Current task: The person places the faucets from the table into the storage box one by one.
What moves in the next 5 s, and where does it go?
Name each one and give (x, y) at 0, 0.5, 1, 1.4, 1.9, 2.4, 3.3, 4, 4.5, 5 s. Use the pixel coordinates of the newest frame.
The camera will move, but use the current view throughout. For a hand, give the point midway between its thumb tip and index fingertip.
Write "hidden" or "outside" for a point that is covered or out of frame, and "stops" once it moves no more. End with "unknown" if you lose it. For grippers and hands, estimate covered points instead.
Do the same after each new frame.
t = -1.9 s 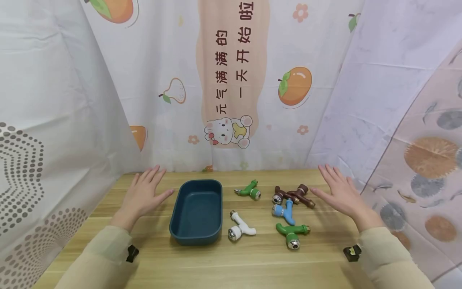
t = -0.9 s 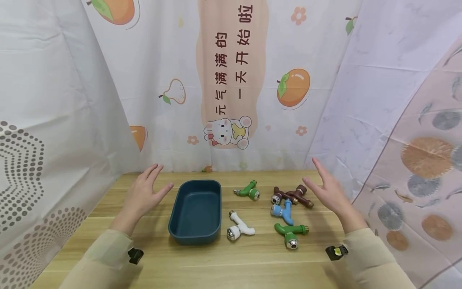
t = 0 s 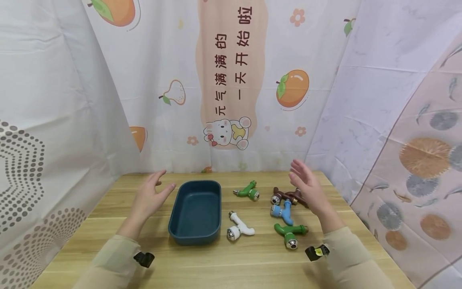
left hand: (166, 178) (164, 179) (168, 181) (170, 185) (171, 191) (171, 196) (173, 203) stops
right hand: (292, 167) (279, 168) (265, 171) (255, 174) (244, 178) (234, 185) (228, 192) (224, 195) (228, 193) (235, 189)

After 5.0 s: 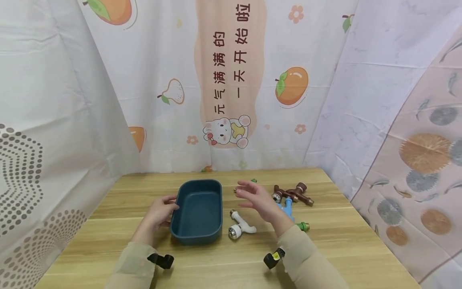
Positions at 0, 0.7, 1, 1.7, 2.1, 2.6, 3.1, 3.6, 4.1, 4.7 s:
right hand: (236, 188) (243, 189) (243, 193) (241, 204) (237, 209) (235, 215) (233, 220) (232, 224) (230, 229) (230, 232)

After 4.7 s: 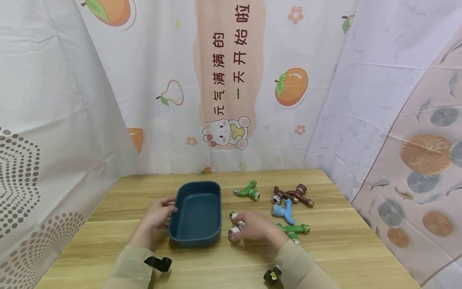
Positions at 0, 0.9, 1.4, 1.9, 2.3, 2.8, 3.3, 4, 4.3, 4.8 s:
white faucet: (240, 226) (240, 226) (241, 224) (247, 214) (252, 207) (254, 205) (251, 204) (243, 198) (240, 196) (236, 192)
right hand: (230, 235) (231, 237) (233, 234) (236, 221) (242, 214) (243, 212) (240, 210) (232, 206) (229, 204) (225, 200)

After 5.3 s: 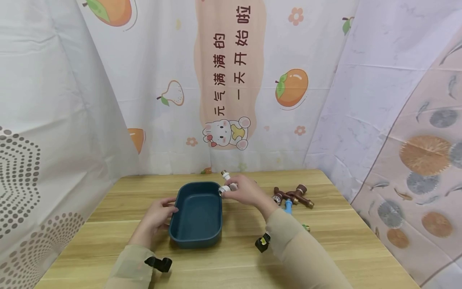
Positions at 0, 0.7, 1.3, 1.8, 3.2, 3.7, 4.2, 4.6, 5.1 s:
white faucet: (231, 185) (221, 182) (210, 189) (203, 199) (200, 212) (205, 213) stops
right hand: (220, 193) (211, 191) (201, 197) (194, 208) (194, 210) (199, 204) (212, 200) (223, 197) (243, 191)

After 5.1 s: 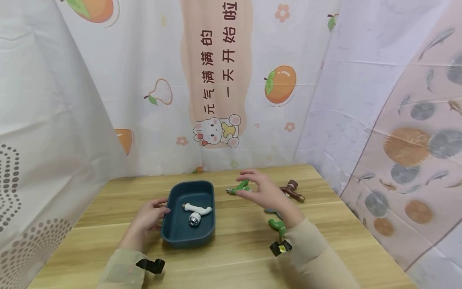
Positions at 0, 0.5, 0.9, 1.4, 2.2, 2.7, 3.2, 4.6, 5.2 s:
right hand: (234, 188) (254, 185) (265, 185) (273, 186) (280, 192) (279, 200) (274, 201) (267, 207) (266, 206)

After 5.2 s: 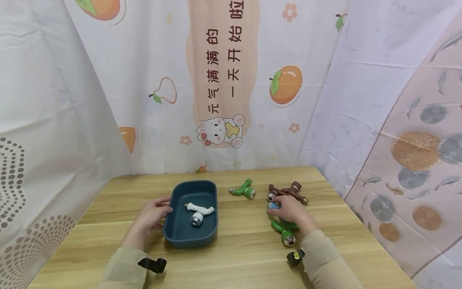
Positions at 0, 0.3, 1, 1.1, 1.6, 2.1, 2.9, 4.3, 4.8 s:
blue faucet: (276, 207) (277, 207) (276, 207) (276, 207) (279, 203) (282, 200) (285, 196) (277, 191) (269, 186)
right hand: (269, 207) (269, 208) (270, 208) (270, 208) (273, 204) (275, 199) (277, 196) (266, 192) (257, 186)

